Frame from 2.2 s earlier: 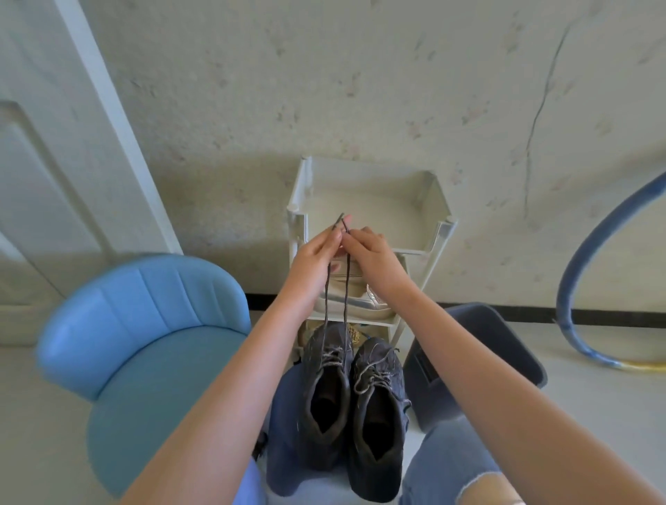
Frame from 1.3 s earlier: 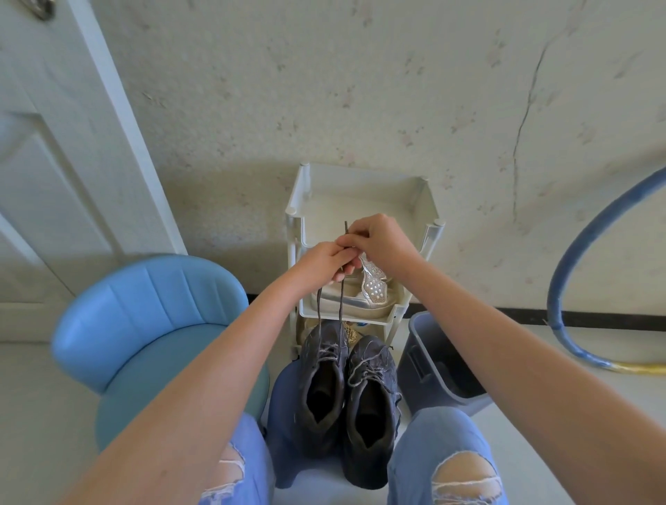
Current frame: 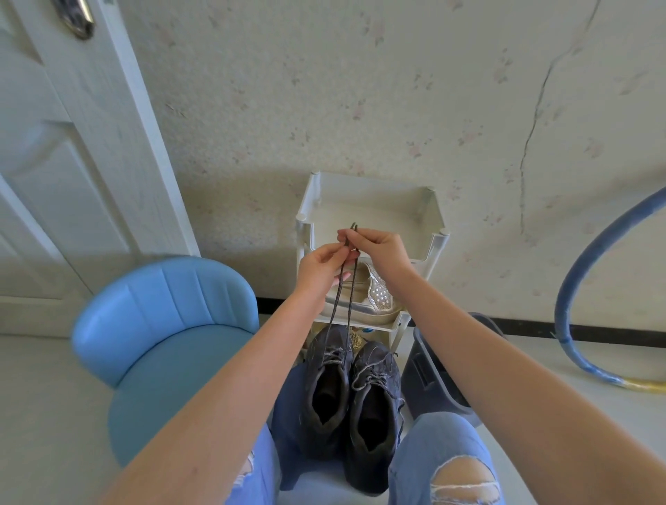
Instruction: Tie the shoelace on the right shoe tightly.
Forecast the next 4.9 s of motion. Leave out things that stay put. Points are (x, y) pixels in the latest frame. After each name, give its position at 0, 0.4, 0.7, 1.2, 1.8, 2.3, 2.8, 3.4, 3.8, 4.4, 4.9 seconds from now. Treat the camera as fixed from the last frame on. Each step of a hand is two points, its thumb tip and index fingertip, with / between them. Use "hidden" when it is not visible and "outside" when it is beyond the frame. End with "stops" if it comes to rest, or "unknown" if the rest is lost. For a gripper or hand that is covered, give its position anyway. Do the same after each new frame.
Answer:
dark gray shoelace: (341, 302) (341, 302) (344, 302) (348, 302) (349, 303) (345, 306) (345, 307) (337, 307) (340, 306) (336, 320) (331, 365)
left hand: (347, 250)/(352, 245) (351, 246)/(357, 244) (357, 243)/(366, 244) (366, 242)/(373, 241) (362, 244)/(367, 248) (353, 263)/(362, 268) (364, 257)/(360, 266) (356, 263)/(351, 265) (344, 261)/(357, 263) (278, 292)/(277, 294) (227, 355)/(224, 350)
right hand: (347, 232)/(340, 234) (347, 235)/(338, 234) (354, 235)/(343, 231) (363, 236)/(352, 232) (361, 237)/(354, 238) (352, 237)/(360, 252) (354, 253)/(363, 258) (356, 288)/(349, 281) (352, 278)/(340, 264) (418, 316)/(416, 313) (459, 363)/(457, 367)

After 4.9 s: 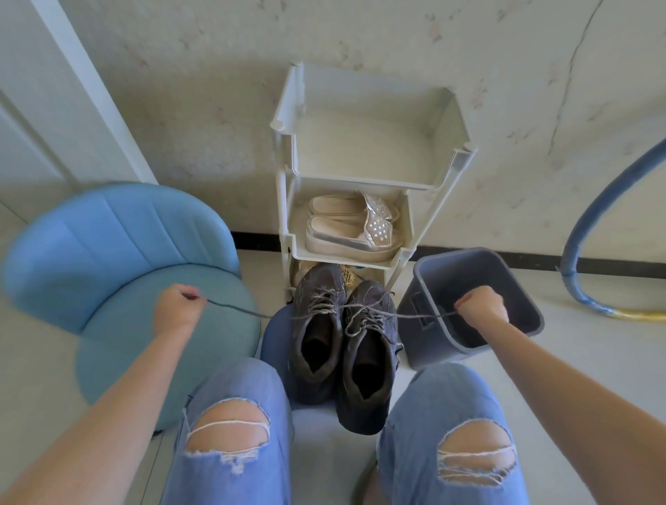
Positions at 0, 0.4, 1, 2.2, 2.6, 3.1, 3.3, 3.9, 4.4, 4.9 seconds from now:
dark gray shoelace: (322, 310) (317, 301) (317, 304) (318, 289) (316, 292) (314, 288) (315, 289) (325, 281) (328, 284) (323, 289)
left hand: (200, 301)/(197, 295) (318, 320)/(313, 308) (301, 305)/(295, 316) (329, 288)/(333, 300) (323, 281)/(334, 293) (321, 284)/(328, 287) (319, 290)/(327, 287) (319, 296)/(321, 295) (293, 293)/(287, 292) (280, 294)/(279, 297)
right hand: (466, 306)/(463, 309) (334, 308)/(332, 304) (345, 314)/(344, 314) (331, 285)/(322, 279) (331, 283)/(330, 284) (324, 283)/(324, 285) (325, 299)/(325, 298) (331, 297)/(321, 288) (343, 310)/(341, 310) (353, 310)/(354, 315)

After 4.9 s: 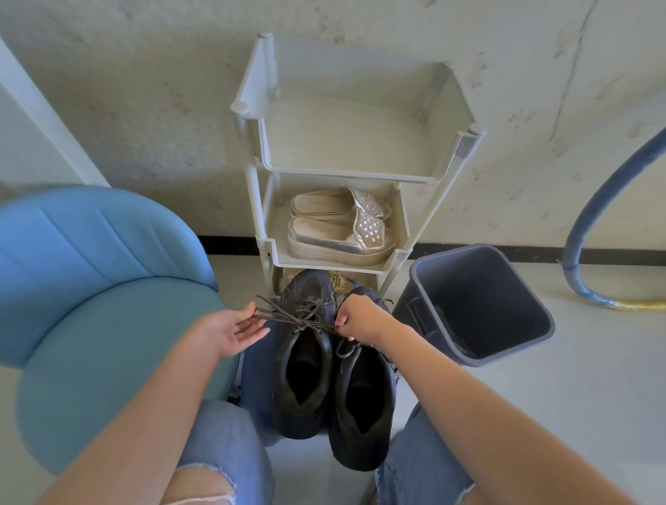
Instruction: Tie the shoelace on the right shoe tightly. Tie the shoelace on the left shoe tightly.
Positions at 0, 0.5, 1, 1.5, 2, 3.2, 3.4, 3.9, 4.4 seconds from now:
dark gray sneaker: (304, 354) (304, 354) (304, 355) (303, 356) (287, 370) stops
dark gray shoelace: (303, 320) (304, 322) (285, 330) stops
dark gray shoelace: (350, 348) (350, 348) (352, 348) (354, 347) (356, 347) (405, 326) (414, 325) (434, 301) (429, 289)
left hand: (259, 310)/(258, 314) (248, 301)/(251, 306) (275, 374)/(283, 357) (264, 349)/(272, 341) (283, 380)/(269, 327) (383, 272)/(394, 276) (384, 258)/(394, 263) (397, 215)/(408, 218) (386, 210)/(390, 207)
right hand: (345, 324)/(345, 328) (344, 331)/(339, 327) (307, 350)/(340, 338) (320, 345)/(334, 338) (302, 339)/(316, 330) (413, 283)/(402, 281) (412, 272)/(401, 266) (425, 204)/(426, 189) (425, 191)/(422, 187)

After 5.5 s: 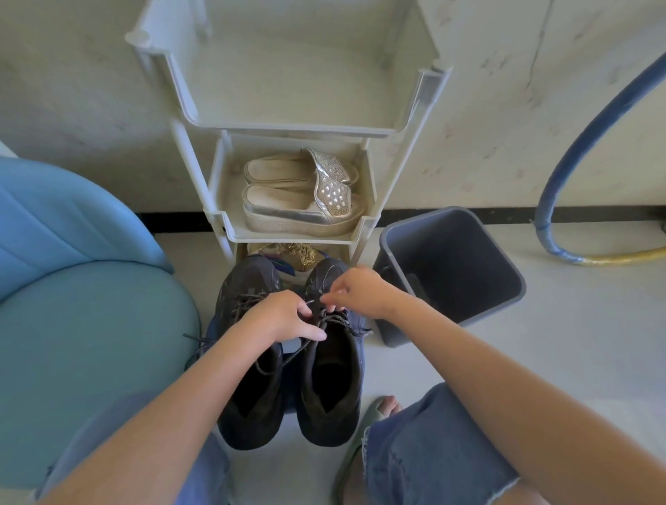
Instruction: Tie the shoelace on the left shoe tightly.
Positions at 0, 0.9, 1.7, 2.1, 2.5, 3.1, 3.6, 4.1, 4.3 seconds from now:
dark gray shoelace: (331, 319) (324, 319) (328, 315) (326, 313) (327, 310) (328, 306) stops
left hand: (326, 335)/(310, 311) (324, 335)/(311, 329) (318, 332)/(316, 326) (316, 333)/(317, 329) (316, 332)/(312, 330) (316, 332)/(316, 326) (331, 325)/(308, 317) (312, 325)/(301, 328) (314, 326)/(301, 332)
right hand: (320, 296)/(332, 309) (313, 310)/(330, 322) (320, 308)/(337, 314) (324, 306)/(329, 308) (319, 308)/(331, 303) (321, 294)/(322, 289) (335, 298)/(330, 297) (350, 292)/(348, 298) (334, 283)/(332, 280)

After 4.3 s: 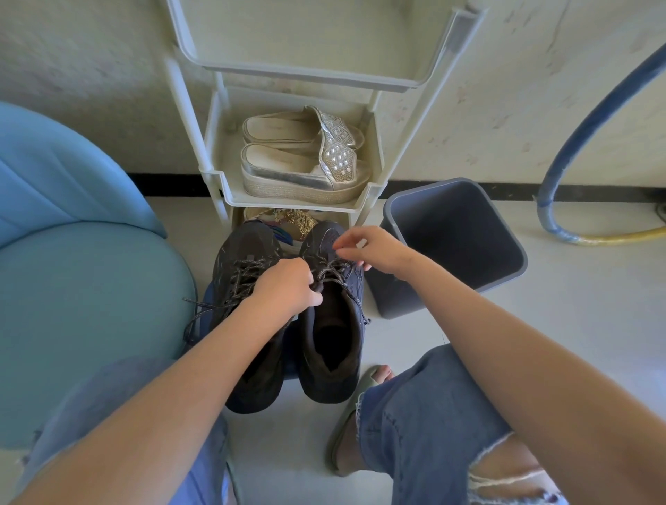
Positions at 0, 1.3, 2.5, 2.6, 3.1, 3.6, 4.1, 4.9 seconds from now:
left hand: (317, 295)/(303, 300) (324, 261)/(324, 258) (307, 256)/(313, 253) (306, 252)/(312, 252) (313, 251)/(312, 253) (300, 250)/(317, 258) (306, 247)/(306, 251) (289, 249)/(319, 243)
right hand: (338, 251)/(335, 248) (350, 278)/(351, 278) (348, 280)/(348, 276) (346, 280)/(348, 277) (348, 283)/(345, 276) (347, 252)/(331, 255) (326, 261)/(325, 261) (331, 259)/(332, 258)

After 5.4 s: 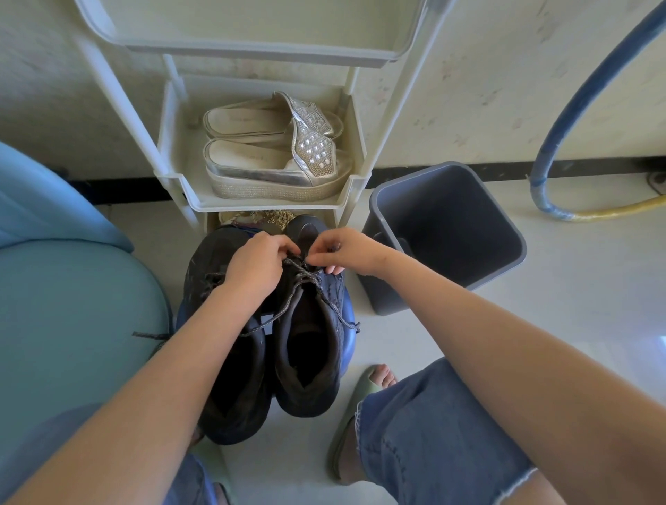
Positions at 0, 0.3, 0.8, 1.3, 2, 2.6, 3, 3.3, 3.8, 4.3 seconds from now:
left hand: (279, 249)/(299, 249) (290, 247)/(298, 247) (270, 255)/(286, 236) (271, 251)/(286, 237) (285, 257)/(286, 251) (295, 261)/(293, 252) (293, 263)/(290, 249) (291, 252)/(292, 251) (285, 246)/(289, 251) (272, 245)/(284, 247)
right hand: (310, 257)/(313, 256) (327, 244)/(325, 250) (324, 234)/(322, 252) (323, 258)/(320, 254) (273, 244)/(296, 260) (290, 253)/(291, 255) (289, 247)/(295, 256) (317, 264)/(332, 267) (313, 254)/(312, 248) (299, 257)/(287, 249)

